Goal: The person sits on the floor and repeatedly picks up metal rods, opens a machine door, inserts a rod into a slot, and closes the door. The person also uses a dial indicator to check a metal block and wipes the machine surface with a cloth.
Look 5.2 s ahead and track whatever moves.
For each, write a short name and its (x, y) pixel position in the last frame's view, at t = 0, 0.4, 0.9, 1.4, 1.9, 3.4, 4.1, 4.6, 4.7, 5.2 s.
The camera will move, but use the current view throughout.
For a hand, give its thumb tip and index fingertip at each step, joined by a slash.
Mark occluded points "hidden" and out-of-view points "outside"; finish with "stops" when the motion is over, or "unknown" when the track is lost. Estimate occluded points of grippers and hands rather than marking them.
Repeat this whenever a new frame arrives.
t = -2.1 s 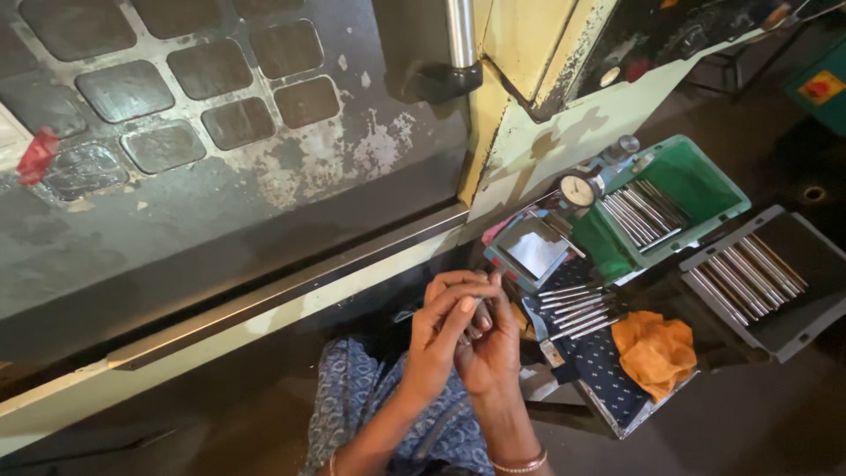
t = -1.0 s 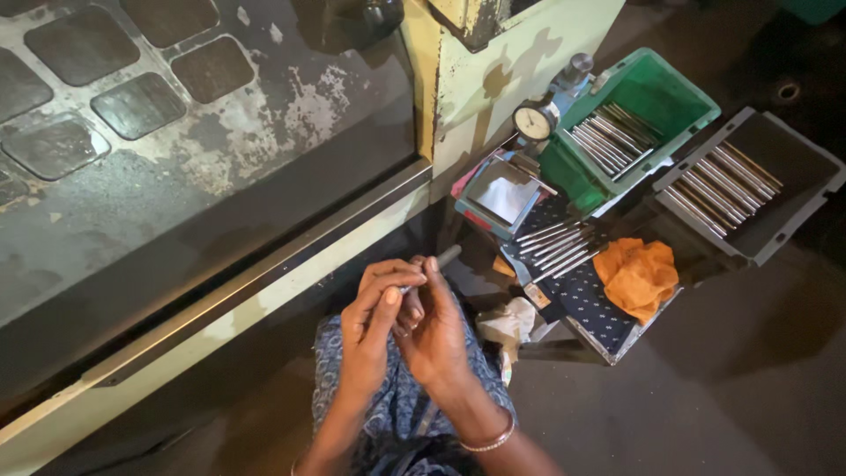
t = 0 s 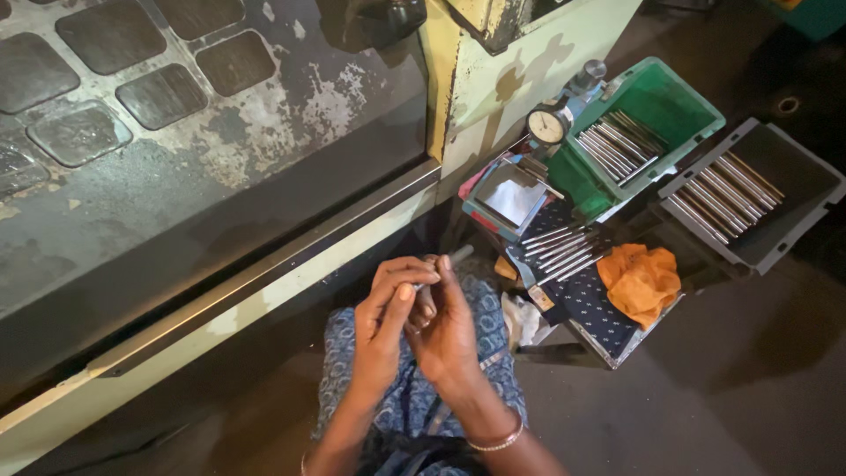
steel rod blank: (443, 268) (458, 268) (439, 268) (442, 255) (456, 245) (491, 174) (472, 160) (464, 148) (466, 148) (467, 168)
left hand: (407, 291)/(430, 283) (423, 290)/(446, 285) (403, 292)/(426, 285) (422, 282)/(441, 262) (437, 270)/(456, 248) outside outside outside outside outside
right hand: (449, 263)/(429, 269) (467, 264)/(445, 277) (446, 264)/(423, 270) (457, 251)/(439, 256) (471, 242)/(457, 249) (495, 153)/(468, 133) (471, 139)/(445, 116) (462, 125)/(435, 108) (465, 124)/(437, 109) (470, 151)/(454, 132)

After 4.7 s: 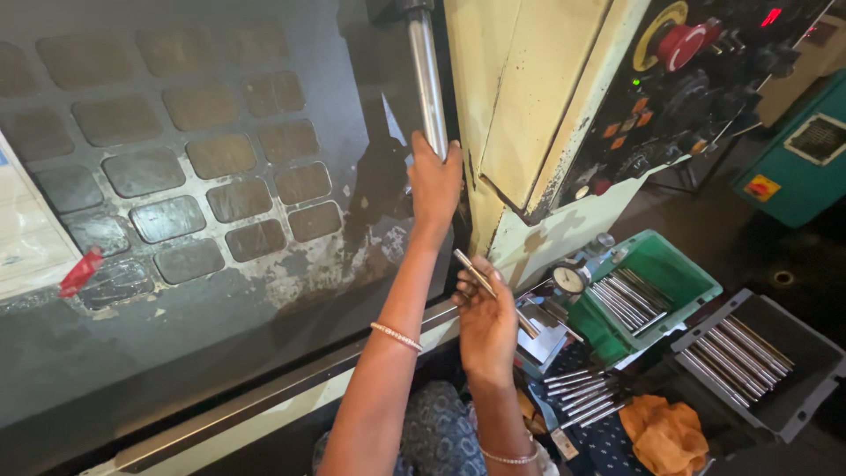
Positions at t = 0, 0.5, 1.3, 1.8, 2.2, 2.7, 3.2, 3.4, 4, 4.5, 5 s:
steel rod blank: (497, 294) (495, 310) (477, 327) (487, 325) (486, 328) (487, 340) (487, 343) (486, 346) (486, 348) (477, 346) (487, 351)
right hand: (497, 275)/(475, 260) (500, 296)/(486, 279) (489, 311)/(464, 296) (492, 307)/(473, 292) (492, 312)/(469, 299) (492, 322)/(470, 311) (492, 326)/(470, 314) (491, 329)/(470, 317) (491, 330)/(471, 320) (481, 329)/(462, 316) (487, 332)/(469, 320)

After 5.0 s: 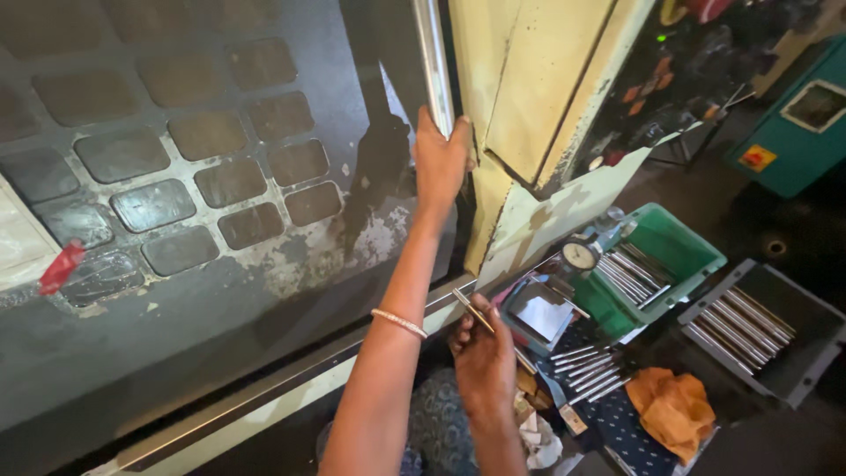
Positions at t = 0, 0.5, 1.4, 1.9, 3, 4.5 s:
grey sliding machine door with grid window: (250, 225) (248, 224) (239, 221) (236, 223) (106, 279) (71, 338)
steel rod blank: (496, 332) (527, 344) (525, 311) (528, 314) (491, 248) (333, 188)
left hand: (464, 116)/(452, 118) (457, 115)/(445, 121) (433, 117)/(421, 121) (428, 119)/(416, 122) (318, 169)/(305, 175) (239, 96)/(224, 103)
right hand: (495, 313)/(476, 301) (524, 314)/(502, 299) (519, 291)/(499, 284) (533, 297)/(503, 291) (487, 239)/(456, 232) (351, 127)/(323, 144)

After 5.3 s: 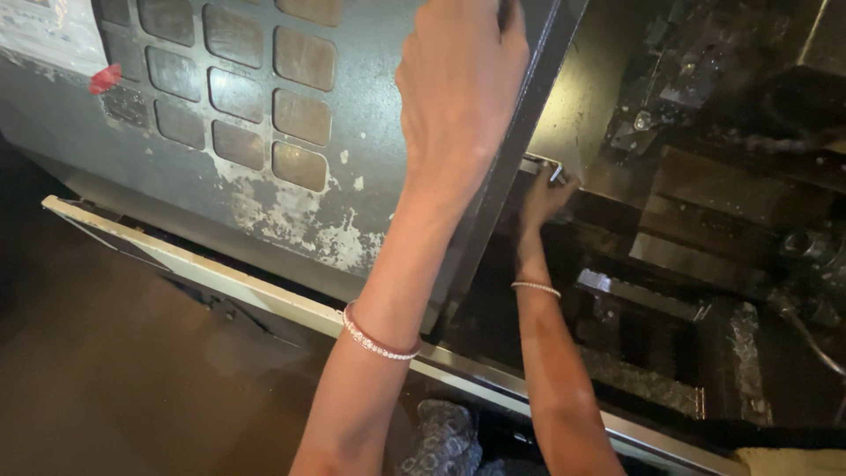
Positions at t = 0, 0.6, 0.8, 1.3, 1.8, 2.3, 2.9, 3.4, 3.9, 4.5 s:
grey sliding machine door with grid window: (238, 144) (220, 146) (213, 147) (214, 142) (224, 134) (236, 115) (224, 84) (334, 104) (472, 155) (489, 178)
steel rod blank: (539, 160) (533, 161) (530, 160) (526, 161) (513, 150) (509, 140) (509, 140) hidden hidden hidden
machined steel rod: (554, 177) (562, 178) (558, 176) (549, 180) (536, 158) (495, 242) (514, 307) (611, 360) outside outside
left hand: (513, 1)/(490, 7) (490, 16)/(464, 38) (477, 14)/(451, 38) (470, 13)/(440, 29) outside (483, 9)/outside (415, 101)/(397, 98) (592, 148)/(574, 125) (839, 233)/(784, 186) outside/(838, 208)
right hand: (555, 145)/(566, 152) (542, 147)/(556, 151) (537, 148)/(549, 153) (534, 142)/(540, 144) (531, 125)/(519, 140) (513, 213)/(504, 208) (521, 280)/(512, 271) (627, 331)/(613, 338) outside outside

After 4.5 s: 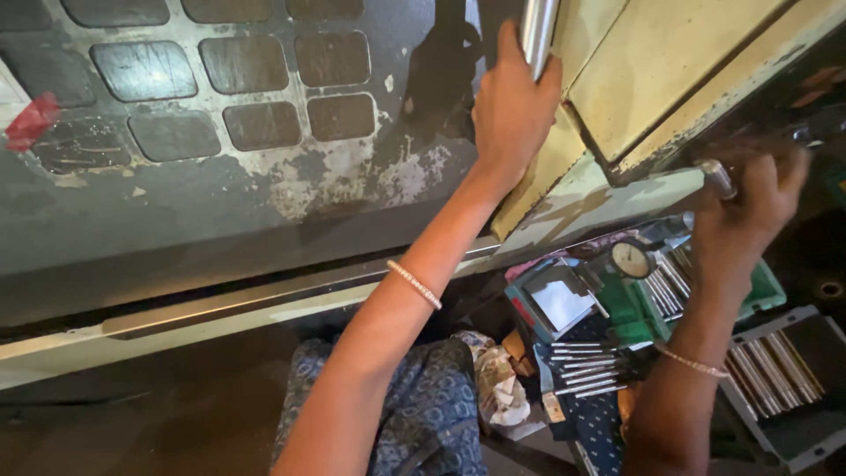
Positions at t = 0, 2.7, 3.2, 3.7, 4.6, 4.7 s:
grey sliding machine door with grid window: (262, 126) (295, 123) stops
machined steel rod: (719, 181) (584, 297) (609, 301) (582, 289) (444, 340) (473, 325)
right hand: (716, 169)/(722, 158) (568, 294)/(576, 288) (590, 301)/(605, 296) (587, 296)/(598, 284) (443, 344)/(446, 340) (448, 336)/(447, 340)

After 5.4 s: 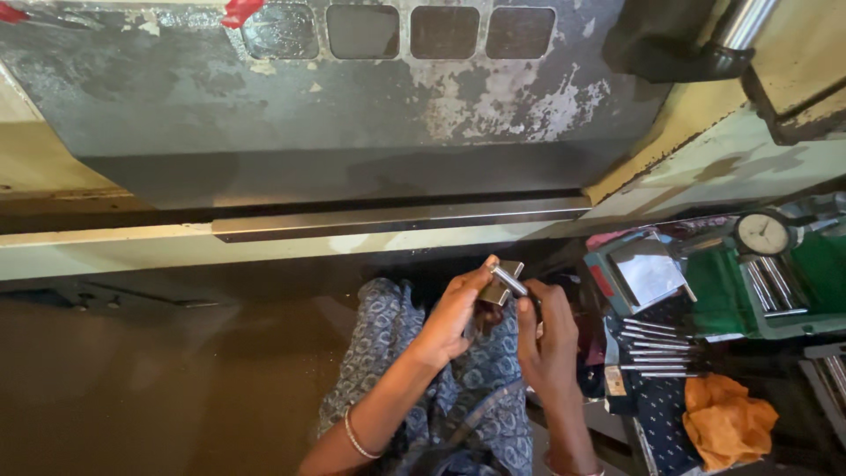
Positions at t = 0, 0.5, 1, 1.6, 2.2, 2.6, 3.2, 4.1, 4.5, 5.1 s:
machined steel rod: (514, 284) (505, 294) (532, 306) (533, 324) (530, 290) (504, 286) (498, 286) (498, 278) (501, 288) (506, 294)
flat slotted metal gauge block: (501, 283) (504, 296) (486, 262) (437, 296) (463, 321) (460, 321) (456, 321) (461, 318) (458, 323) (469, 329)
flat slotted metal gauge block: hidden hidden (470, 300) (511, 285) (496, 281) (494, 284) (488, 285) (494, 281) (501, 295) (507, 293)
left hand: (488, 263)/(504, 283) (499, 275)/(507, 300) (468, 247)/(491, 254) (432, 250)/(450, 278) (477, 257)/(487, 285) (475, 252)/(482, 291) (477, 253)/(489, 282) (484, 251)/(494, 282) (500, 264)/(505, 299) (501, 262)/(507, 295)
right hand: (527, 299)/(527, 285) (517, 316)/(508, 308) (512, 306)/(511, 313) (521, 303)/(530, 291) (543, 305)/(542, 290) (519, 307)/(523, 287) (509, 309)/(514, 291) (509, 304)/(507, 289) (520, 312)/(500, 323) (501, 317)/(500, 291)

